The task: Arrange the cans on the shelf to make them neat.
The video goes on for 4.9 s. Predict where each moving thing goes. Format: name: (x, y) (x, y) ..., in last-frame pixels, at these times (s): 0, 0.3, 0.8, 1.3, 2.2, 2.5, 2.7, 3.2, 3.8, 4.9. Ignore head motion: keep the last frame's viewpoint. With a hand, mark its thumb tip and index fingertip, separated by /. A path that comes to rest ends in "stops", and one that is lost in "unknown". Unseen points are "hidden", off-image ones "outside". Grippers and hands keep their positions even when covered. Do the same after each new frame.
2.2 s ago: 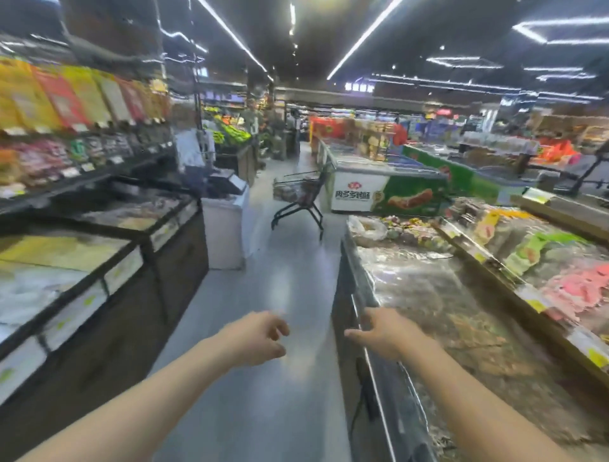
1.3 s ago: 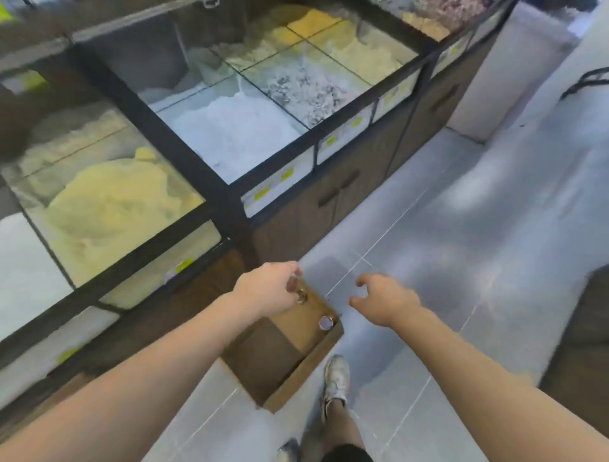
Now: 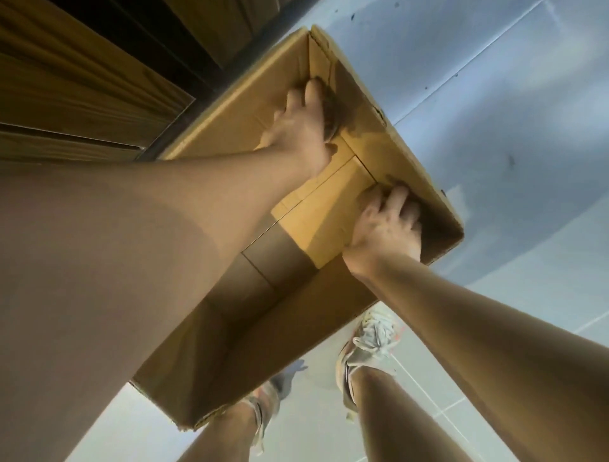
clear can of brown nuts: (324, 112) (314, 153) (263, 183) hidden hidden hidden hidden hidden hidden hidden
clear can of dark red dried fruit: (377, 202) (370, 203) (354, 217) hidden hidden hidden hidden hidden hidden hidden
left hand: (333, 151)/(313, 92) (308, 188)/(311, 129) (277, 209)/(265, 155) unknown
right hand: (355, 250)/(378, 192) (366, 249)/(364, 203) (349, 243)/(353, 196) unknown

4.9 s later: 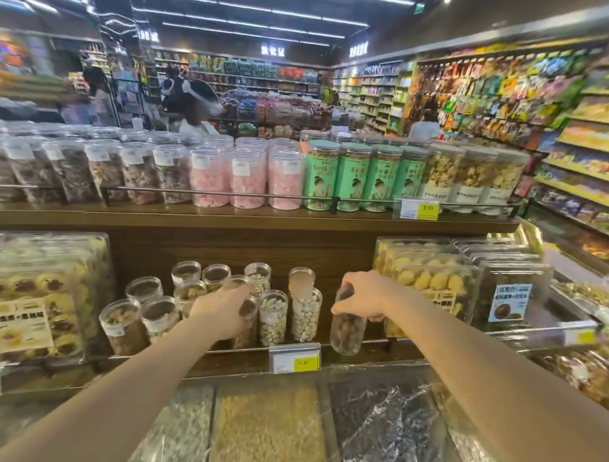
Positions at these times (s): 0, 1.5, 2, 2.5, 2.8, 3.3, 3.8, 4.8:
clear can of dark red dried fruit: (348, 324) hidden (336, 315) stops
clear can of dark nuts: (145, 292) (145, 292) (145, 292) (145, 292) (145, 292) (145, 292) (152, 276) (146, 272)
left hand: (249, 321)/(256, 285) (165, 367)/(163, 329) (120, 315)/(126, 301) (159, 276)/(159, 269) (156, 276)/(149, 265) (150, 276)/(150, 267) (146, 276)/(155, 268) (150, 276)/(156, 263)
right hand: (331, 309)/(342, 297) (258, 301)/(272, 276) (198, 306)/(222, 283) (169, 271)/(183, 261) (179, 269)/(188, 260) (187, 269)/(217, 256) (188, 269)/(217, 256) (198, 272)/(221, 258)

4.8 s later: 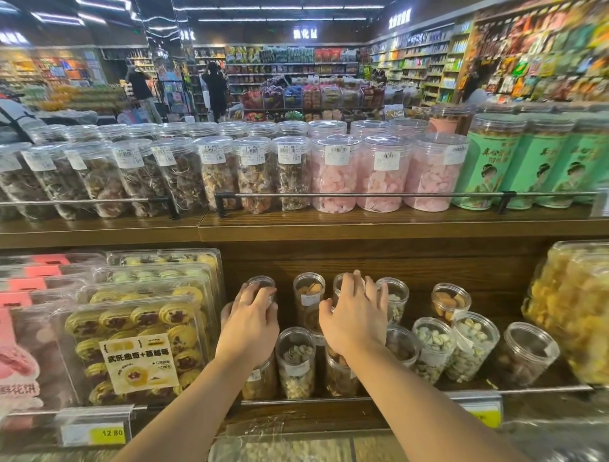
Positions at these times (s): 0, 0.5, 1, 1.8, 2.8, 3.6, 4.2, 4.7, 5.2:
right hand: (327, 294)/(347, 274) (332, 295)/(339, 280) (324, 296)/(336, 279) (339, 286)/(334, 279) (389, 297)/(378, 278) (368, 311)/(364, 298) (313, 329)/(309, 313) (296, 344)/(284, 322) (307, 354)/(299, 331)

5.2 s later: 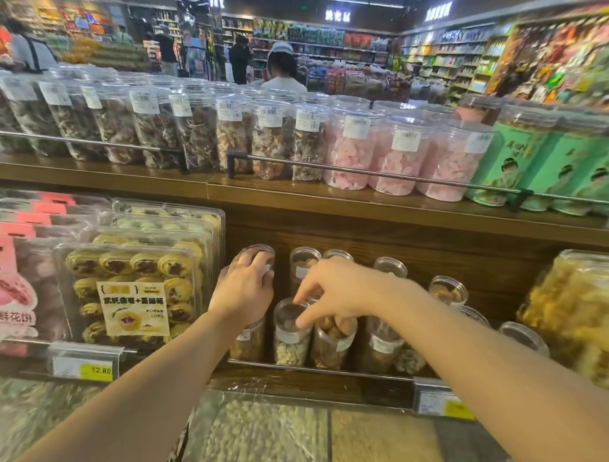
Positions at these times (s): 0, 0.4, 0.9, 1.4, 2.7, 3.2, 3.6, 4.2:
clear can of dark red dried fruit: (522, 341) (522, 341) (522, 341) (522, 341) (522, 341) (542, 362) (536, 361) (528, 356)
clear can of pistachios: (410, 360) (410, 360) (410, 360) (415, 344) (428, 334) stops
clear can of pale seeds: (470, 318) (470, 318) (470, 318) (470, 318) (484, 354) (476, 348) stops
right hand: (299, 320)/(293, 299) (336, 338)/(332, 317) (384, 336)/(380, 313) (427, 323)/(415, 308) (471, 342)/(459, 313) (525, 344)/(522, 329) (523, 343)/(527, 332) (442, 291)/(438, 271)

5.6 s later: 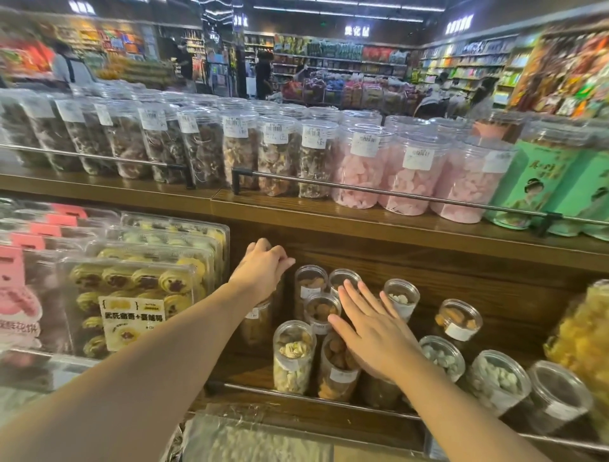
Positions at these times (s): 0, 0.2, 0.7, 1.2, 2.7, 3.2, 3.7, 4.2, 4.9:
clear can of brown nuts: (381, 391) (381, 391) (381, 391) (381, 391) (344, 367) (337, 368) (339, 363) stops
clear can of pale cashews: (293, 357) (293, 357) (266, 355) (245, 356) (258, 363) stops
clear can of pecans: (339, 370) (339, 370) (339, 370) (339, 370) (299, 356) stops
clear can of round brown nuts: (322, 313) (322, 313) (322, 313) (322, 313) (304, 306) stops
clear can of white nuts: (400, 299) (400, 299) (400, 299) (400, 299) (400, 299) (400, 299) (400, 299) (400, 299) (396, 313)
left hand: (291, 256)/(285, 255) (292, 250)/(287, 247) (287, 337)/(270, 273) (269, 323)/(277, 270) (290, 286)/(281, 265) stops
right hand: (333, 314)/(338, 282) (333, 315)/(341, 284) (332, 313)/(339, 283) (333, 313)/(342, 282) (360, 295)/(371, 271) (341, 319)/(350, 291) (338, 274)/(348, 273) (343, 283)/(350, 274) (384, 273)/(379, 265)

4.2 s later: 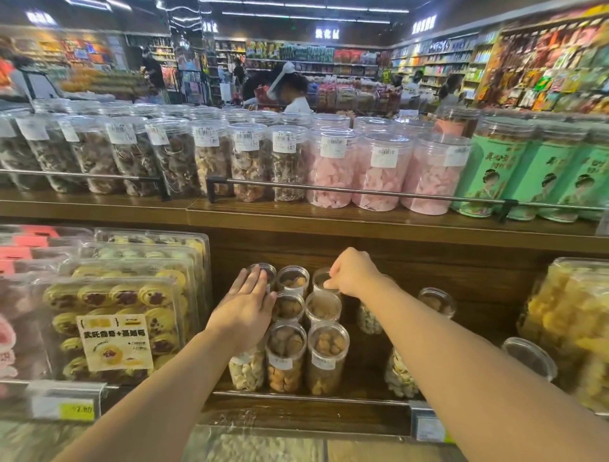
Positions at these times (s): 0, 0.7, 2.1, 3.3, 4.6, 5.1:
clear can of dark red dried fruit: (527, 361) (527, 361) (527, 361) (527, 361) (405, 325) hidden
clear can of white nuts: (371, 315) (380, 304) (366, 289) stops
clear can of pistachios: (401, 375) (401, 375) (369, 363) stops
clear can of pale seeds: (471, 371) (471, 371) (427, 383) (413, 377) stops
clear can of orange-brown nuts: (436, 304) (436, 304) (387, 309) (359, 311) stops
right hand: (324, 281)/(331, 272) (363, 269)/(358, 261) (382, 318)/(387, 292) (393, 305)/(394, 276) (380, 287)/(387, 280) (370, 314)/(384, 285)

